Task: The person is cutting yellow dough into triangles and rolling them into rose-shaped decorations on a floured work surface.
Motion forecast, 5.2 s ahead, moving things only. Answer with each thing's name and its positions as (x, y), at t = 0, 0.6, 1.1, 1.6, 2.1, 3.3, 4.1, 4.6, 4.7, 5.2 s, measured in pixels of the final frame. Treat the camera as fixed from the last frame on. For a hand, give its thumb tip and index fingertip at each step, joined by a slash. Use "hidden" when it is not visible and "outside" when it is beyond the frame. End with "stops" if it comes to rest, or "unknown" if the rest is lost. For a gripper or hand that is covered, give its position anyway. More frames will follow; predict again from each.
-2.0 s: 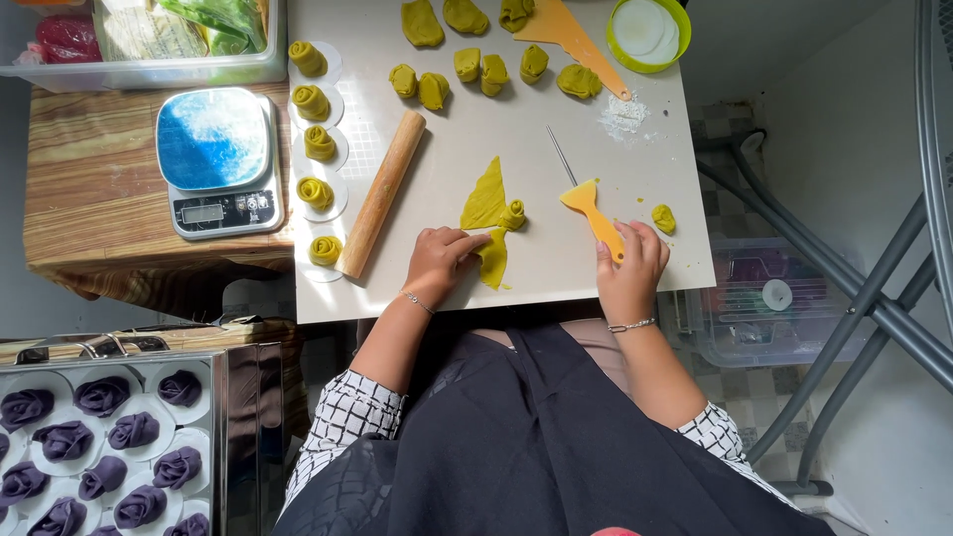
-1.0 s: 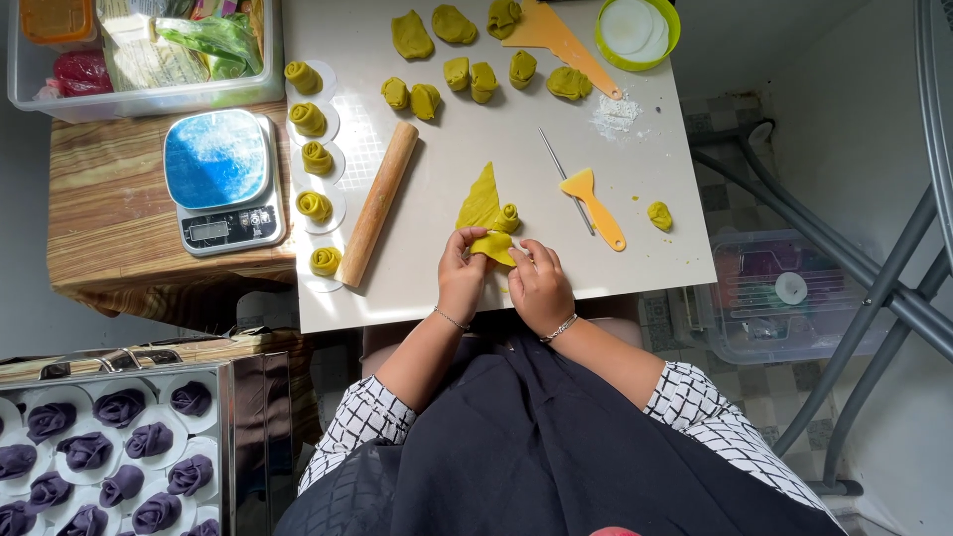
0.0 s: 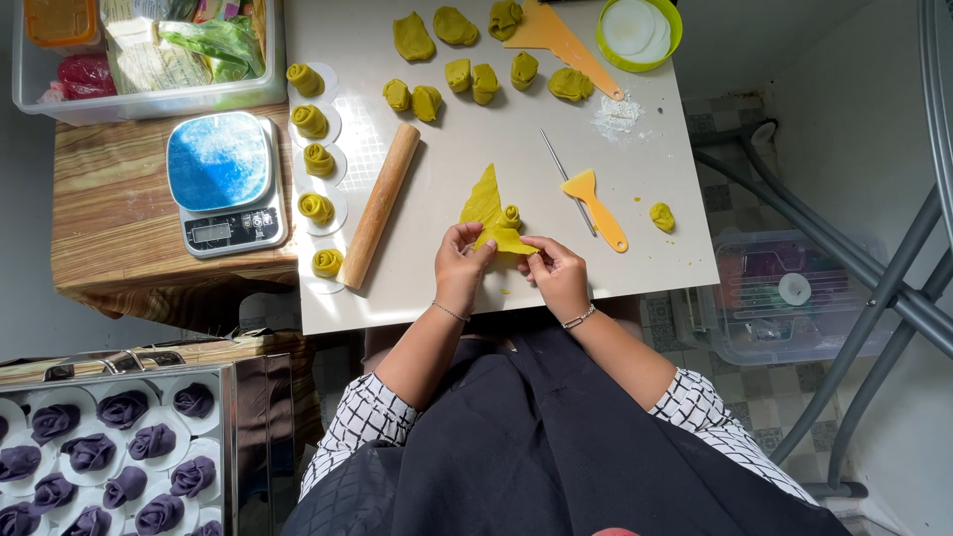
flat yellow dough triangle: (503, 240) (512, 228) (513, 221) (516, 219) (509, 223) (507, 221) hidden hidden hidden hidden
left hand: (491, 244)/(478, 226) (498, 234)/(494, 210) (497, 222)/(498, 205) (496, 225)/(498, 213) (490, 216)/(496, 208) (495, 223)/(499, 206) (501, 217)/(501, 200) stops
right hand: (533, 256)/(522, 240) (529, 237)/(536, 210) (531, 221)/(532, 217) (535, 217)/(536, 212) (530, 204)/(531, 201) (514, 223)/(509, 202) (511, 218)/(514, 200) (507, 216)/(511, 198) (508, 217)/(512, 198) (510, 218)/(524, 195)

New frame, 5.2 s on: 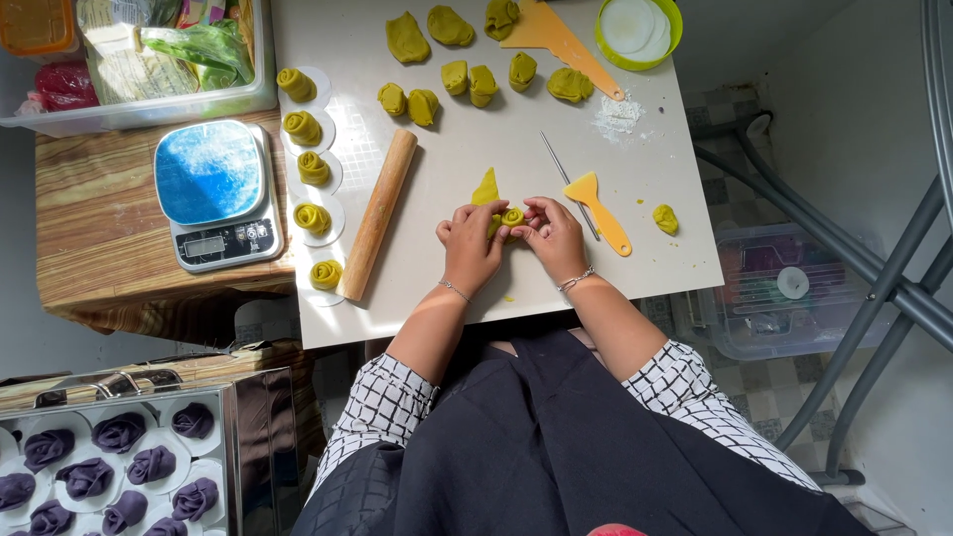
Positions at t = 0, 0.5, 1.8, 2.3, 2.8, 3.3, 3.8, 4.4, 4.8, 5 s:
left hand: (505, 228)/(505, 207) (504, 228)/(506, 200) (504, 227)/(503, 208) (498, 224)/(499, 207) (504, 237)/(500, 203) (501, 240)/(499, 207) (510, 246)/(506, 209) (510, 247)/(504, 206) (511, 243)/(499, 201) (506, 239)/(495, 200)
right hand: (514, 226)/(527, 203) (515, 230)/(528, 201) (510, 235)/(520, 196) (524, 229)/(528, 200) (510, 243)/(519, 205) (529, 240)/(528, 206) (533, 241)/(530, 211) (535, 237)/(529, 211) (538, 233)/(531, 207) (545, 229)/(536, 205)

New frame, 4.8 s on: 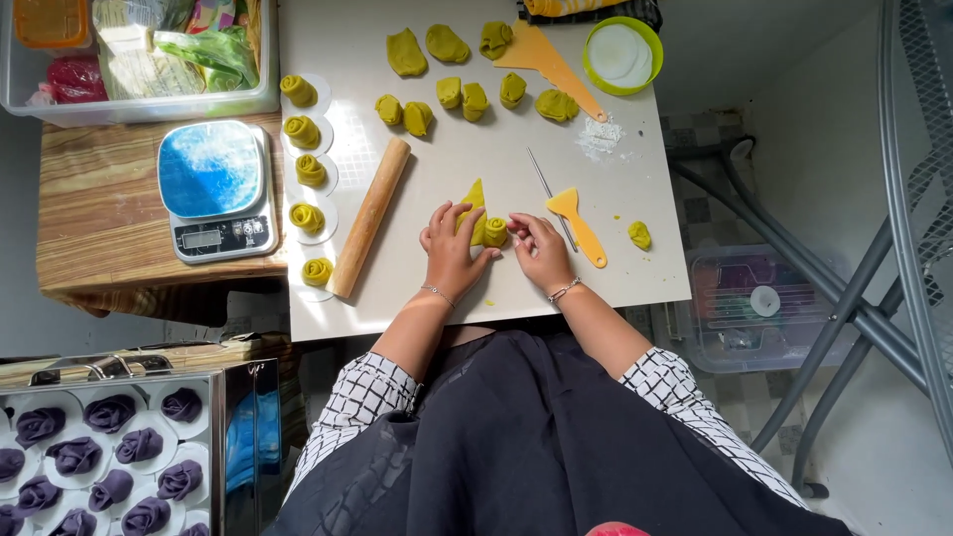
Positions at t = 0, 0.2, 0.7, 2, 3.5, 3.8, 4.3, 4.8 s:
right hand: (518, 243)/(512, 219) (525, 240)/(517, 217) (500, 243)/(514, 218) (496, 249)/(499, 225) (498, 251)/(499, 219) (495, 253)/(496, 221) (498, 252)/(498, 222) (505, 249)/(500, 216)

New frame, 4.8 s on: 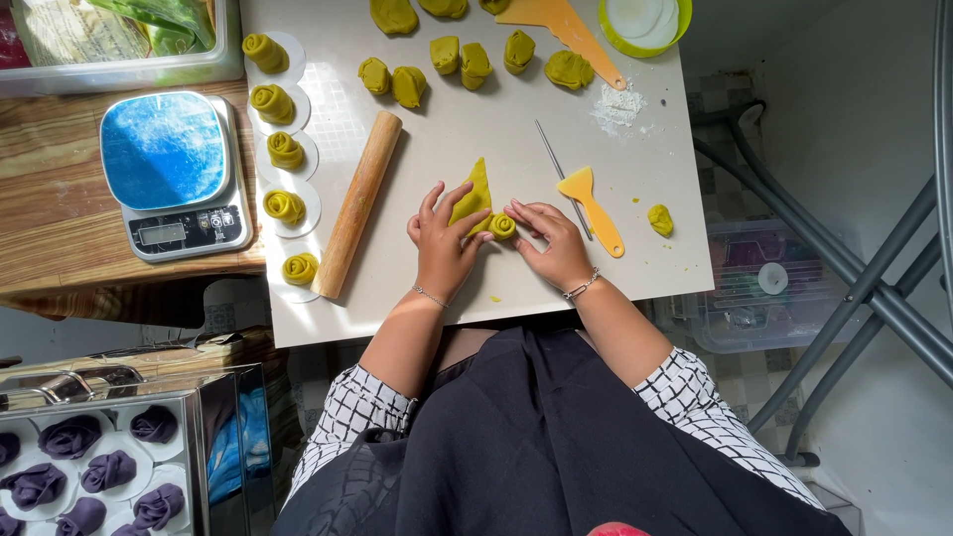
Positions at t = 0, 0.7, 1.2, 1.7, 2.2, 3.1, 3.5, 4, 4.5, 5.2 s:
left hand: (491, 232)/(487, 217) (495, 240)/(476, 225) (479, 225)/(458, 208) (517, 271)/(487, 244) (530, 274)/(490, 241) (524, 271)/(488, 238) (523, 270)/(488, 234) (498, 235)/(483, 210) (498, 241)/(491, 220) (476, 261)/(440, 225)
right hand: (515, 242)/(510, 206) (515, 242)/(512, 212) (519, 239)/(514, 212) (524, 238)/(517, 214) (526, 238)/(518, 215) (536, 233)/(525, 213) (534, 240)/(520, 220) (514, 235)/(513, 219) (513, 227)/(515, 220) (597, 219)/(612, 203)

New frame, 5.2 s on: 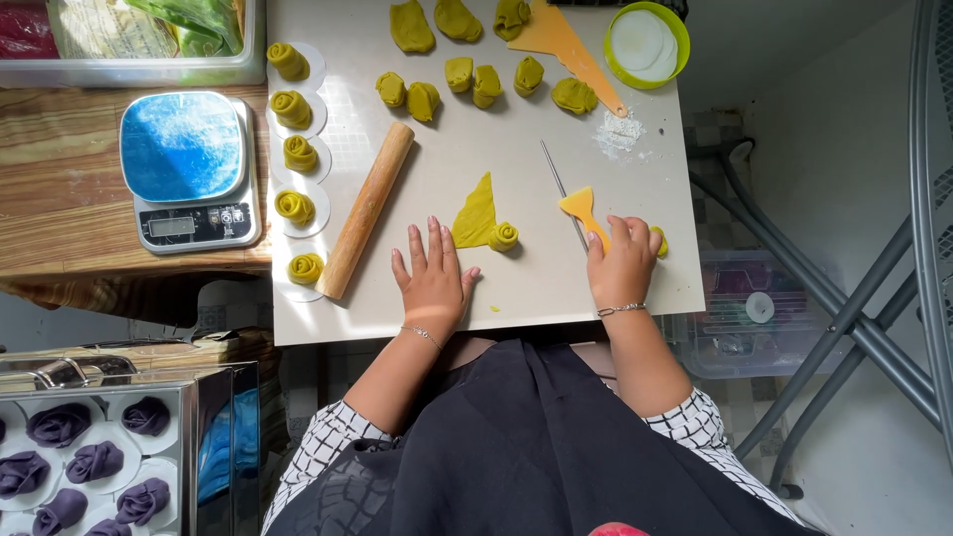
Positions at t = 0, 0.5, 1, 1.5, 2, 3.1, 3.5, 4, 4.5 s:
small orange plastic scraper: (588, 219) (605, 216) (531, 156) (488, 148) (462, 165) (406, 194) (524, 190) (533, 203) (547, 224)
flat yellow dough triangle: (475, 217) (475, 217) (475, 217) (475, 217) (475, 217) (471, 229) (471, 219) (482, 228) (498, 230)
left hand: (478, 268)/(445, 232) (482, 263)/(461, 228) (457, 243)/(423, 213) (457, 238)/(419, 209) (456, 237)/(418, 210) (455, 240)/(452, 237) (459, 242)/(453, 237) (473, 241)/(467, 243) (494, 252)/(488, 250)
right hand: (596, 235)/(610, 220) (612, 237)/(622, 233) (554, 143)/(549, 142) (505, 130)/(508, 127) (478, 158)/(477, 154) (454, 187)/(469, 198) (582, 196)/(589, 191) (495, 214)/(458, 211) (504, 219)/(503, 222)

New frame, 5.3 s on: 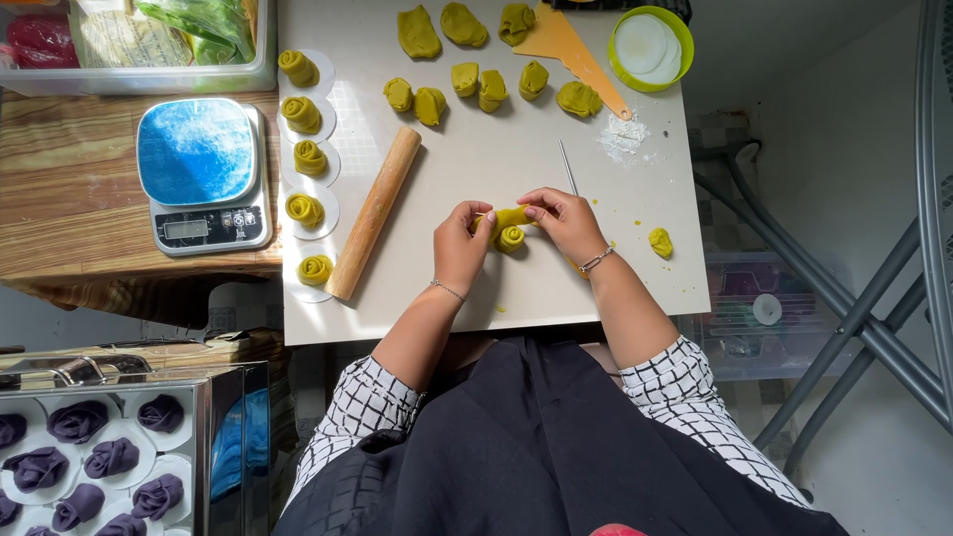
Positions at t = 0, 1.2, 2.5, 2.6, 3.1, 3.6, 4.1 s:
left hand: (489, 215)/(489, 211) (504, 252)/(491, 249) (510, 250)/(490, 230) (511, 251)/(488, 228) (512, 250)/(499, 226) stops
right hand: (524, 208)/(520, 204) (529, 249)/(530, 236) (530, 248)/(532, 256) (528, 249)/(531, 256) (539, 258)/(529, 260) (538, 259)/(520, 264) (545, 250)/(529, 247)

